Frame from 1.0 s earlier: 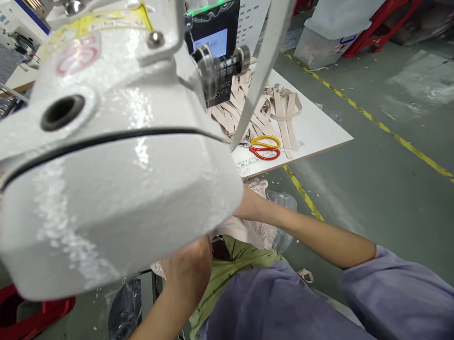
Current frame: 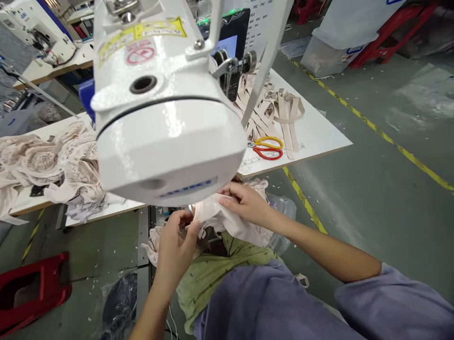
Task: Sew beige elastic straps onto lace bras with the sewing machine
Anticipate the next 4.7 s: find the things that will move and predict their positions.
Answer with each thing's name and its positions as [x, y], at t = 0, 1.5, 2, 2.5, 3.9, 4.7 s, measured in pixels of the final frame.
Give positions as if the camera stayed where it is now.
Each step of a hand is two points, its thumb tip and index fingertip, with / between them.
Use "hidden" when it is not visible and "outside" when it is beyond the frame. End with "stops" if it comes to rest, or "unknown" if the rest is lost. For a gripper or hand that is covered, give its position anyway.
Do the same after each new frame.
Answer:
red and yellow scissors: [265, 147] [265, 147] [265, 147] [271, 168] [228, 249] [255, 151]
beige lace bra: [223, 217] [217, 251] [235, 242] [225, 244] [211, 242] [229, 241]
left hand: [196, 221]/[193, 218] [195, 244]/[200, 251] [199, 234]/[199, 248] [191, 236]/[197, 237] [197, 235]/[201, 243] [206, 237]/[208, 239]
right hand: [221, 203]/[218, 199] [203, 244]/[196, 231] [222, 221]/[214, 221] [271, 174]/[271, 169] [233, 253]/[224, 239] [246, 219]/[240, 209]

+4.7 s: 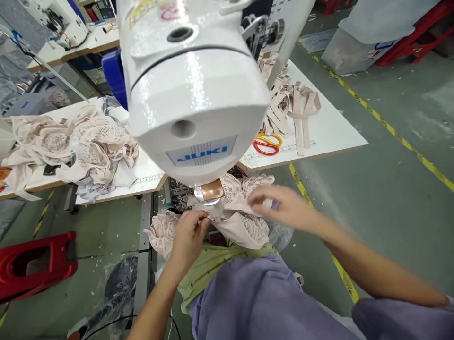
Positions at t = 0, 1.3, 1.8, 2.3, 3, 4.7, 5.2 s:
beige lace bra: [231, 225] [232, 198] [223, 202] [219, 201] [228, 197] [238, 245] [289, 251]
left hand: [209, 219]/[210, 222] [207, 197]/[209, 191] [198, 199]/[201, 195] [200, 198]/[202, 194] [203, 196]/[204, 189] [184, 216]/[174, 216] [282, 245]/[275, 249]
right hand: [250, 204]/[244, 196] [211, 164]/[213, 164] unknown

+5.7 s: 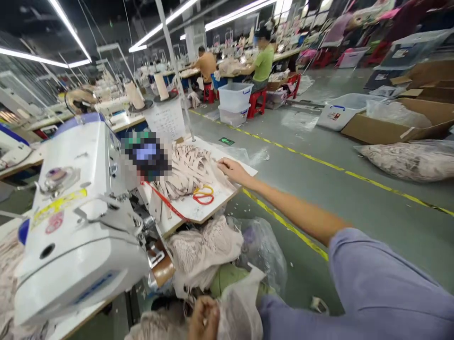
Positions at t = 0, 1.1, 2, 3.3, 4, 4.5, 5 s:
beige lace bra: [234, 310] outside outside [180, 316] [183, 311] [181, 307] [184, 298]
beige elastic strap: [219, 166] [241, 288] [201, 297] [184, 274] hidden hidden [186, 274]
left hand: [220, 302]/[217, 304] outside/[210, 324] [195, 323]/outside [160, 294]/[166, 279] [162, 290]/[168, 275] [160, 285]/[165, 273] [161, 284]/[167, 275]
right hand: [219, 168]/[217, 170] [216, 326]/[222, 328] [190, 308]/[196, 317] [159, 250]/[162, 249] unknown

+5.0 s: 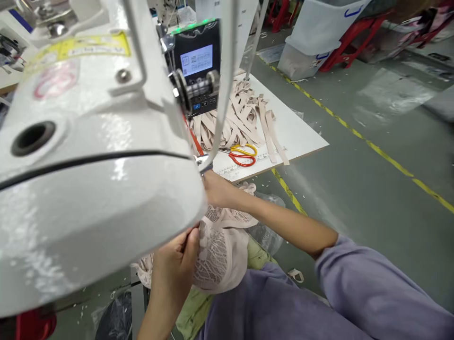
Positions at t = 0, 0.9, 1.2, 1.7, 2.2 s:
beige lace bra: [219, 253] [218, 245] [215, 243] [221, 242] [222, 238]
beige elastic strap: [206, 223] [190, 226] [183, 228] hidden hidden
left hand: [192, 232]/[197, 223] [187, 236]/[191, 229] [182, 240]/[176, 226] [213, 242]/[199, 220] [209, 236]/[199, 215]

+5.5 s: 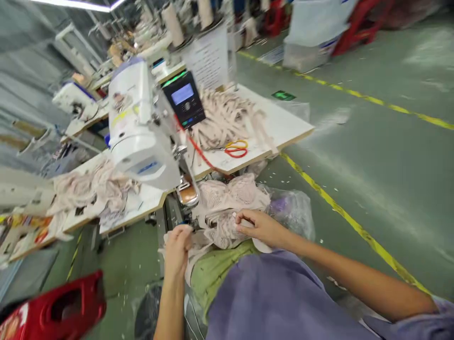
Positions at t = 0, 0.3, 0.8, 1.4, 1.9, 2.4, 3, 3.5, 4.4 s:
beige lace bra: [216, 231] [221, 233] [215, 219] [189, 225] [191, 221] [189, 219] [192, 220] [194, 219] [196, 212]
beige elastic strap: hidden [212, 222] [209, 207] [200, 218] [208, 209] [198, 214] [209, 213] [209, 216] [211, 209]
left hand: [191, 222]/[194, 224] [216, 226]/[218, 232] [217, 230]/[221, 231] [202, 224]/[210, 232] [198, 227]/[200, 224] [198, 214]/[198, 211] [203, 219]/[206, 221] [206, 219]/[208, 223] [206, 216]/[209, 213]
right hand: [238, 226]/[239, 225] [213, 226]/[215, 227] [217, 205]/[220, 207] [208, 227]/[207, 221] [218, 207]/[220, 209] [203, 217]/[199, 217] [206, 217]/[205, 218] [208, 218]/[208, 222] [214, 212]/[211, 211]

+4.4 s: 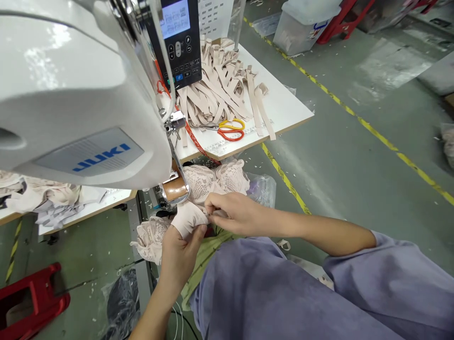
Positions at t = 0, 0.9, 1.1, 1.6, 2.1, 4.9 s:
beige lace bra: [189, 218] [188, 216] [181, 220] [187, 231] [163, 201] [204, 186]
beige elastic strap: [212, 213] [213, 208] [208, 206] [179, 191] [179, 185] hidden
left hand: [206, 225]/[208, 218] [204, 213]/[200, 221] [191, 218]/[189, 216] [125, 262]/[156, 208] [179, 218]/[174, 196] [183, 203]/[173, 179]
right hand: [215, 217]/[212, 216] [205, 216]/[206, 217] [204, 215]/[200, 217] [178, 208]/[171, 208] [180, 189]/[187, 186] [170, 163]/[161, 158]

